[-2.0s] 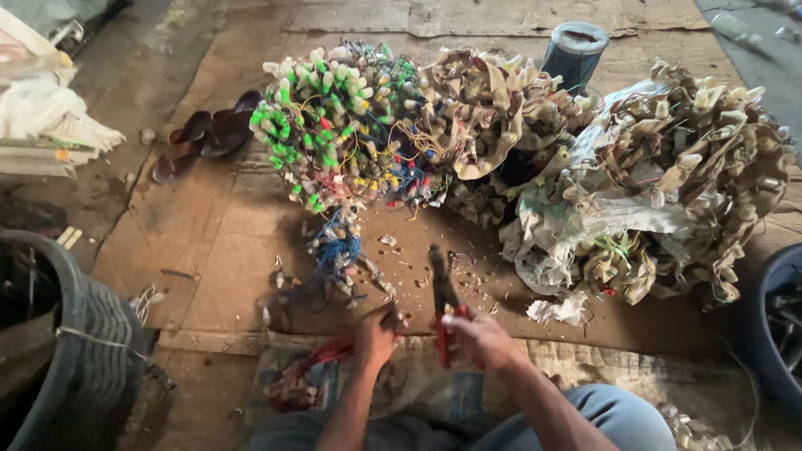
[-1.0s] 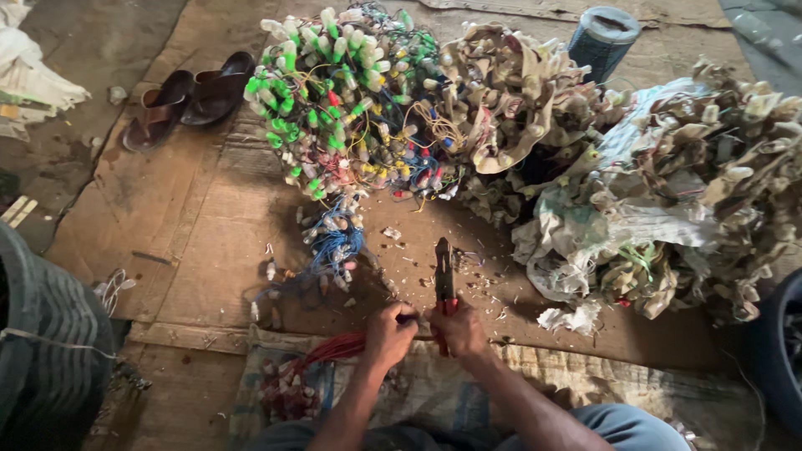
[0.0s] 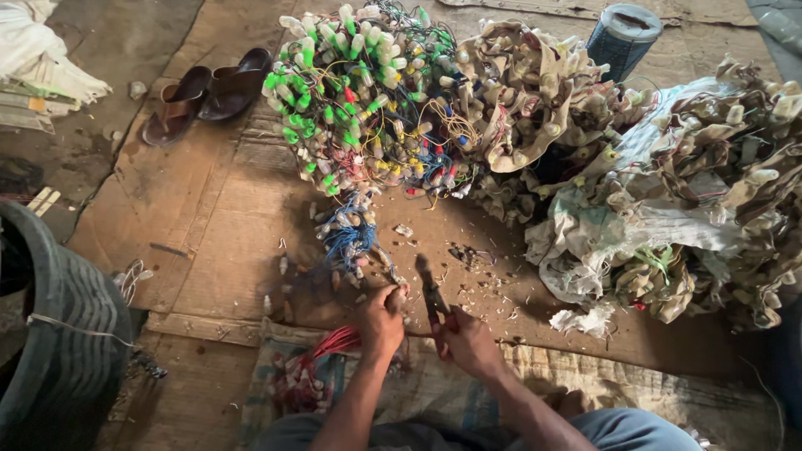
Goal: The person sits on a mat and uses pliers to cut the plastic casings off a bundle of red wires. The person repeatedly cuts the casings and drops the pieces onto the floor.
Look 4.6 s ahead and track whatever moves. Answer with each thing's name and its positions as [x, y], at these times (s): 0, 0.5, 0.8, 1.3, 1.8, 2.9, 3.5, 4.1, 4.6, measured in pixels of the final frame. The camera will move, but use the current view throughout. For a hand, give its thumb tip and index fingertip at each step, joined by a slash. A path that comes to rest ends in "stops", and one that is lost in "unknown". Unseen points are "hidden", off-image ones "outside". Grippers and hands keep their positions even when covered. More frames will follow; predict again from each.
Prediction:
red-handled pliers: [435, 304] [421, 320] [424, 318] [428, 317] [422, 319] [420, 316] [432, 318] [465, 283] [445, 314]
left hand: [401, 290]/[402, 286] [392, 288]/[390, 284] [394, 290]/[392, 283] [397, 294]/[395, 287] [399, 291]/[396, 289] [404, 301]/[401, 298] [397, 291]/[396, 287] [388, 284]/[387, 284] [372, 283]/[375, 286]
right hand: [438, 326]/[442, 332] [435, 348]/[440, 338] [447, 349]/[449, 336] [444, 336]/[446, 330] [421, 341]/[428, 351] [423, 340]/[434, 345] [437, 327]/[447, 332] [461, 298]/[471, 311] [445, 332]/[450, 343]

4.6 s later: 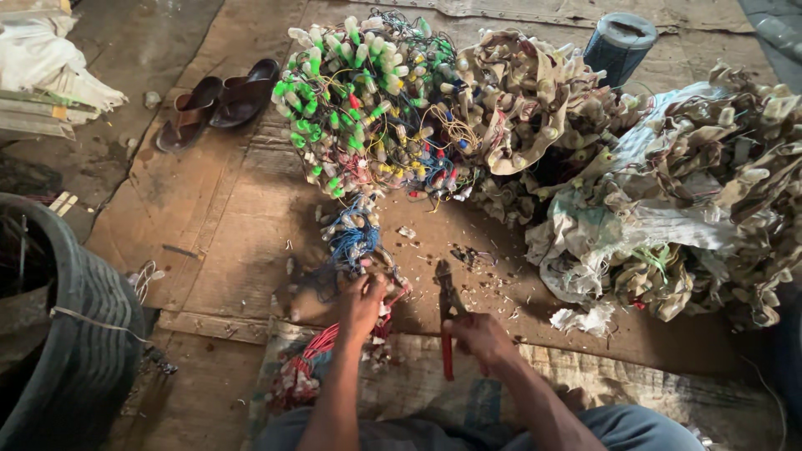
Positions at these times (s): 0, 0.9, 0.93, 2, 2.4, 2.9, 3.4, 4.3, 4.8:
red-handled pliers: [450, 309] [439, 302] [438, 302] [443, 293] [448, 291] [441, 295] [431, 320] [433, 323] [429, 314]
left hand: [379, 280]/[382, 283] [387, 310]/[402, 297] [390, 310]/[402, 299] [409, 323]/[419, 303] [418, 315]/[422, 303] [392, 292]/[388, 286] [388, 285]/[379, 281] [385, 285]/[377, 281] [389, 287]/[384, 281]
right hand: [449, 327]/[454, 338] [422, 327]/[435, 318] [420, 327]/[433, 318] [423, 315]/[433, 308] [430, 306]/[438, 303] [438, 308]/[439, 321] [441, 328]/[432, 318] [446, 335]/[432, 319] [449, 334]/[432, 313]

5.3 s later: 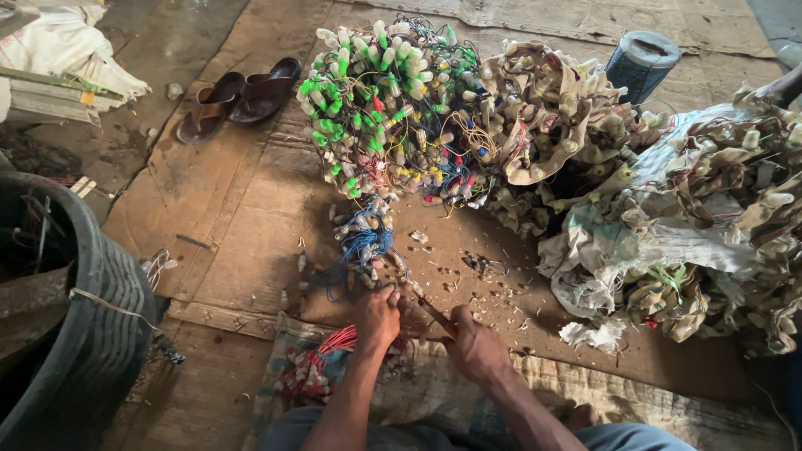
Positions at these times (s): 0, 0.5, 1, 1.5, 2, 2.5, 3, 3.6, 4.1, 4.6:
red-handled pliers: [440, 319] [461, 316] [460, 291] [463, 291] [463, 292] [468, 293] [460, 296] [462, 294] [462, 291] [440, 308]
left hand: [396, 293]/[392, 288] [396, 293]/[394, 296] [417, 306]/[419, 291] [410, 297]/[409, 292] [417, 322]/[426, 309] [425, 324]/[428, 314] [420, 325]/[426, 318] [429, 326]/[429, 312] [429, 321]/[427, 322] [400, 288]/[399, 287]
right hand: [450, 328]/[456, 323] [461, 310]/[462, 325] [461, 309]/[463, 319] [455, 313]/[453, 305] [440, 315]/[447, 310] [442, 313]/[449, 309] [437, 314]/[445, 310] [442, 318]/[454, 311] [445, 309]/[450, 302] [442, 329]/[454, 337]

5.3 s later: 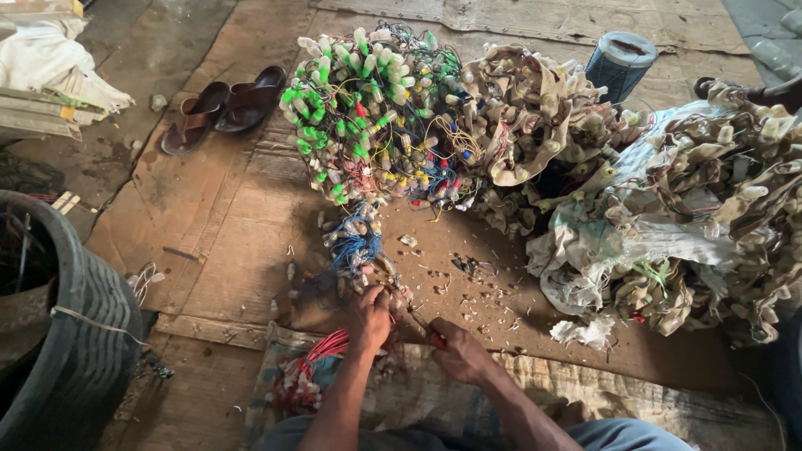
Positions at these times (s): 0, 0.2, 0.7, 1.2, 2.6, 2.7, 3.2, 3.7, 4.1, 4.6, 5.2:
red-handled pliers: [429, 333] [429, 328] [431, 320] [458, 299] [429, 310] [428, 311] [429, 315] [430, 309] [442, 300] [442, 299] [432, 316]
bundle of red wires with bulbs: [328, 351] [328, 350] [329, 349] [328, 353] [328, 345] [329, 342] [327, 339] [331, 337] [348, 342] stops
left hand: [386, 291]/[384, 287] [390, 294]/[388, 290] [391, 292]/[390, 291] [394, 295]/[392, 295] [384, 302]/[388, 292] [387, 303]/[397, 290] [384, 321]/[391, 287] [387, 319]/[391, 300] [410, 331]/[417, 318] [408, 329]/[418, 301] [414, 324]/[412, 298]
right hand: [438, 353]/[439, 346] [438, 350]/[437, 342] [433, 330]/[445, 314] [449, 307]/[448, 328] [429, 329]/[421, 322] [427, 332]/[422, 328] [431, 336]/[431, 336] [431, 340]/[439, 332] [424, 322]/[432, 301] [428, 319]/[431, 310] [432, 325]/[432, 299]

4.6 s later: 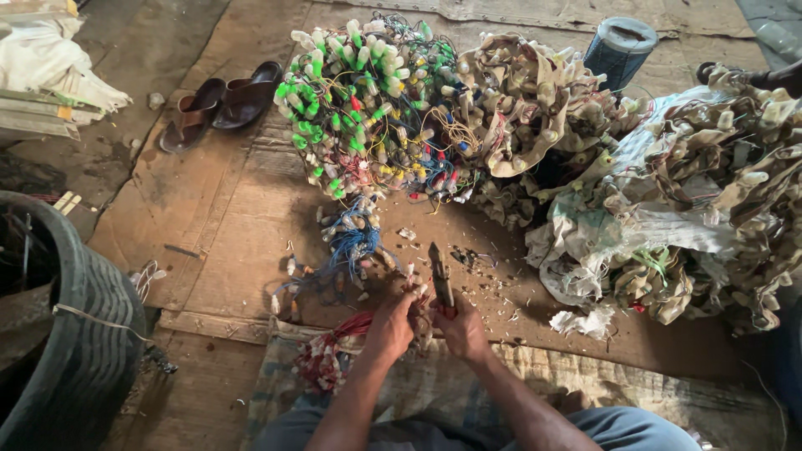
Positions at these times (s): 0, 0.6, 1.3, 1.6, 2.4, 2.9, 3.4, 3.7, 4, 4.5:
red-handled pliers: [442, 289] [431, 306] [431, 303] [445, 289] [452, 287] [444, 313] [435, 317] [437, 312] [440, 313] [437, 304]
left hand: [408, 320]/[418, 292] [415, 315]/[412, 289] [413, 323]/[412, 296] [414, 318]/[416, 301] [410, 301]/[409, 299] [395, 288]/[394, 285] stops
right hand: [429, 310]/[432, 301] [432, 315]/[432, 290] [432, 318]/[431, 299] [436, 314]/[441, 308] [444, 298]/[449, 296] [440, 320]/[444, 325] [455, 334]/[447, 330] [455, 329]/[444, 318] [446, 325]/[453, 310] [431, 321]/[437, 343]

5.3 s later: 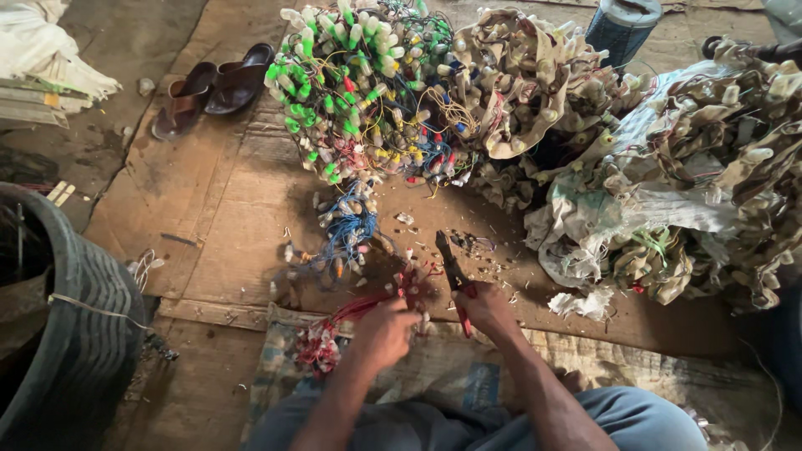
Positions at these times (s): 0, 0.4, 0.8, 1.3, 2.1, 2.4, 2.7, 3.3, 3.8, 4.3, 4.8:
red-handled pliers: [456, 278] [450, 272] [438, 295] [435, 304] [431, 305] [429, 310] [424, 316] [443, 290] stops
left hand: [404, 331]/[415, 321] [402, 282]/[403, 277] [389, 274]/[388, 265] [390, 278]/[391, 271] [389, 282]/[389, 270] [384, 286]/[388, 273] [390, 282]/[390, 274] [389, 277]/[388, 271] [355, 264]/[361, 261] [381, 286]/[377, 281] [384, 287]/[381, 283]
right hand: [453, 293]/[463, 307] [452, 292]/[443, 291] [455, 325]/[440, 294] [448, 328]/[434, 295] [448, 320]/[435, 293] [444, 321]/[432, 296] [432, 328]/[437, 324] [435, 300]/[433, 318] [440, 300]/[445, 318] [442, 303]/[447, 310] [440, 303]/[446, 309]

